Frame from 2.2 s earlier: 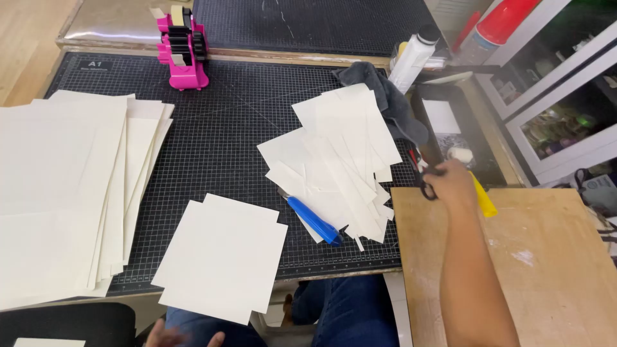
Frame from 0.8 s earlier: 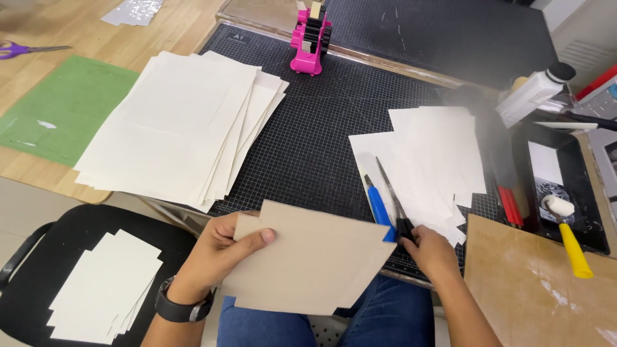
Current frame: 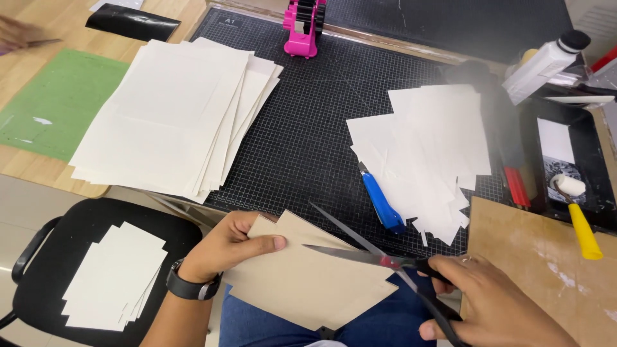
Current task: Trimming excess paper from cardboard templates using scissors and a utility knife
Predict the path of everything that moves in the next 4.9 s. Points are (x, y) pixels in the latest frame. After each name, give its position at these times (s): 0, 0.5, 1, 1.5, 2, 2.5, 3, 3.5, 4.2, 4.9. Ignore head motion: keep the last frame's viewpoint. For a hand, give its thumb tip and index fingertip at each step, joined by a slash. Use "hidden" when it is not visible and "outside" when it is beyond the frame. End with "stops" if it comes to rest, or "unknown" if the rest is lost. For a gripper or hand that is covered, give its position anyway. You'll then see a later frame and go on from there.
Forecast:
black-handled scissors: (388, 262) (383, 266) (381, 269) (381, 272) (380, 272) (380, 273) (379, 276) (377, 277) (470, 185) (480, 158)
notched cardboard template with white backing: (308, 273) (314, 280) (316, 280) (318, 284) (317, 283) (317, 284) (318, 286) (318, 286) (318, 285) (290, 240)
left hand: (282, 242)/(293, 239) (287, 248)/(289, 252) (289, 250)/(297, 248) (291, 255)/(302, 249) (290, 256)/(292, 259) (289, 258)/(289, 261) (289, 261)/(281, 267) (291, 262)/(293, 265) (289, 257)/(297, 257) (283, 209)/(288, 203)
right hand: (419, 334)/(427, 281) (408, 330)/(439, 296) (404, 327)/(439, 302) (403, 337)/(439, 305) (402, 337)/(433, 302) (400, 332)/(432, 298) (400, 337)/(428, 297) (397, 341)/(429, 302) (452, 207)/(473, 217) (461, 172)/(478, 169)

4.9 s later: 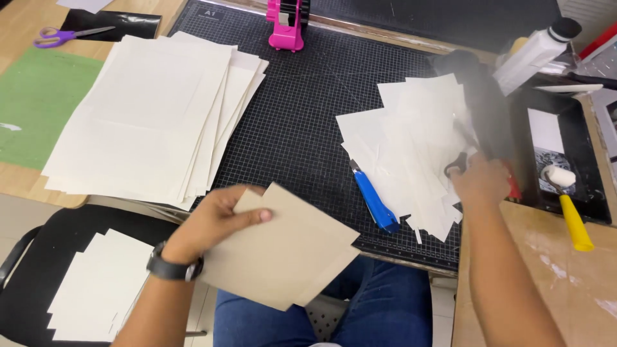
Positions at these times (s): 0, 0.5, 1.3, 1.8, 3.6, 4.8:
blue utility knife: (373, 199) (373, 199) (334, 196) (330, 202) (385, 164) (385, 164)
notched cardboard template with white backing: (278, 247) (276, 209) (269, 203) (269, 203) (54, 283) (98, 283)
left hand: (269, 215)/(274, 208) (297, 164)/(301, 132) (314, 193)/(308, 181) (315, 192)/(309, 180) (30, 328)/(26, 308) (209, 138)/(195, 127)
right hand: (452, 167)/(469, 163) (359, 205)/(375, 184) (336, 214)/(334, 190) (334, 219)/(329, 200) unknown

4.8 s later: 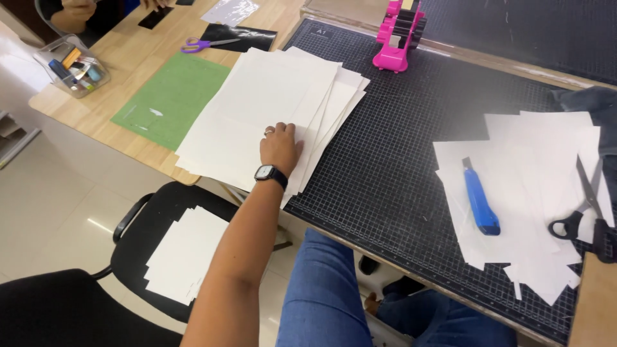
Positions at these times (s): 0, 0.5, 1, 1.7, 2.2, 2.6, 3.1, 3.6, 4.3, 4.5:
blue utility knife: (479, 199) (479, 199) (479, 199) (511, 184) (463, 210) (480, 205) (511, 220) (420, 169) (410, 163) (408, 162)
white sheet with brown cardboard template: (260, 118) (262, 105) (261, 108) (345, 119) (328, 184) (315, 180) (370, 189) stops
left hand: (302, 145)/(291, 133) (289, 138)/(290, 137) (281, 129)/(281, 122) (311, 161)/(294, 142) (323, 231)/(301, 209) (329, 234)/(300, 212) (410, 260)/(388, 225) (402, 186)/(393, 161) stops

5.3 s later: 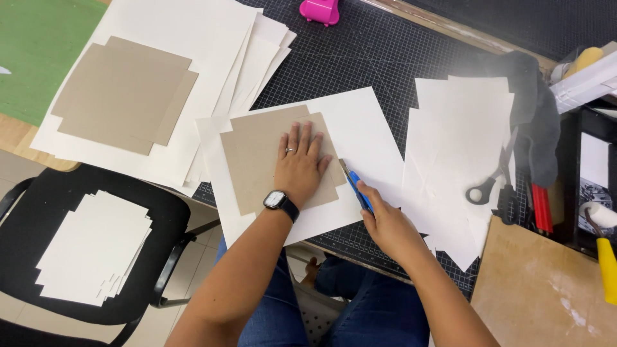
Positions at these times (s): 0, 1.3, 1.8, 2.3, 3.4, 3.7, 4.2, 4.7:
blue utility knife: (359, 190) (363, 224) (356, 223) (354, 217) (374, 253) (388, 250) (407, 247) (387, 186)
white sheet with brown cardboard template: (299, 164) (299, 164) (299, 164) (299, 164) (307, 175) (269, 121) (303, 134) (316, 143)
left hand: (331, 157)/(319, 136) (331, 199)/(328, 177) (331, 199)/(327, 177) (331, 197)/(327, 174) (290, 126)/(276, 109) (244, 75)/(232, 69) (264, 137)/(254, 135) (287, 146)/(266, 114)
right hand: (364, 216)/(359, 188) (363, 248)/(366, 215) (356, 248)/(359, 214) (360, 247)/(356, 216) (370, 279)/(382, 243) (380, 277)/(397, 242) (395, 271)/(416, 240) (378, 206)/(392, 180)

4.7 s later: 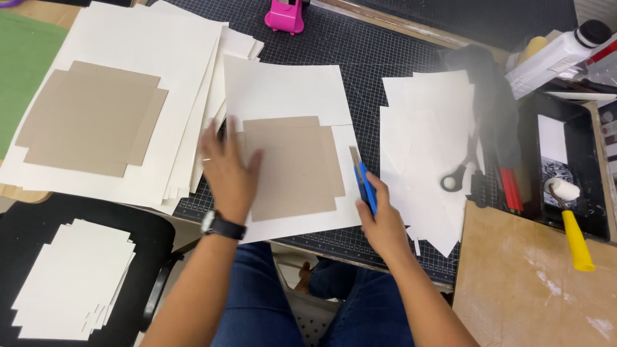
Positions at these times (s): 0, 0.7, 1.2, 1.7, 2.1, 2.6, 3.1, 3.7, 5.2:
blue utility knife: (364, 184) (346, 156) (344, 156) (350, 185) (358, 215) (372, 269) (362, 191) (351, 162) (370, 207)
narrow white paper strip: hidden hidden hidden hidden hidden (350, 176) (350, 176) (350, 176) (352, 191)
left hand: (263, 156)/(239, 126) (332, 175)/(327, 156) stops
right hand: (358, 205)/(369, 178) (345, 173)/(348, 147) (347, 174)/(347, 152) (353, 209)/(351, 184) (361, 244)/(360, 215) (375, 297)/(374, 259) (367, 217)/(369, 190) (352, 182)/(356, 154) (373, 228)/(375, 200)

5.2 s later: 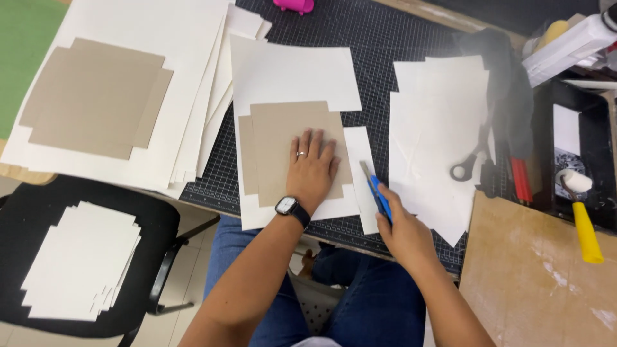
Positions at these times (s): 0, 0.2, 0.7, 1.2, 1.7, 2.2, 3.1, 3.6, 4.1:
blue utility knife: (379, 195) (413, 193) (361, 219) (356, 219) (360, 231) (385, 244) (340, 226) (334, 224) (332, 209)
narrow white paper strip: (362, 178) (396, 178) (402, 180) stops
left hand: (337, 160)/(333, 142) (338, 160)/(333, 143) (338, 158)/(333, 143) (337, 157)/(332, 144) (337, 157)/(332, 144) (311, 168)/(316, 157) (302, 181)/(308, 167) (308, 184)/(310, 169) (311, 188)/(312, 167)
right hand: (382, 216)/(385, 188) (409, 217)/(416, 187) (360, 243)/(366, 209) (354, 246)/(359, 212) (364, 264)/(362, 227) (384, 273)/(385, 235) (342, 250)/(343, 215) (339, 248)/(337, 215) (347, 244)/(335, 209)

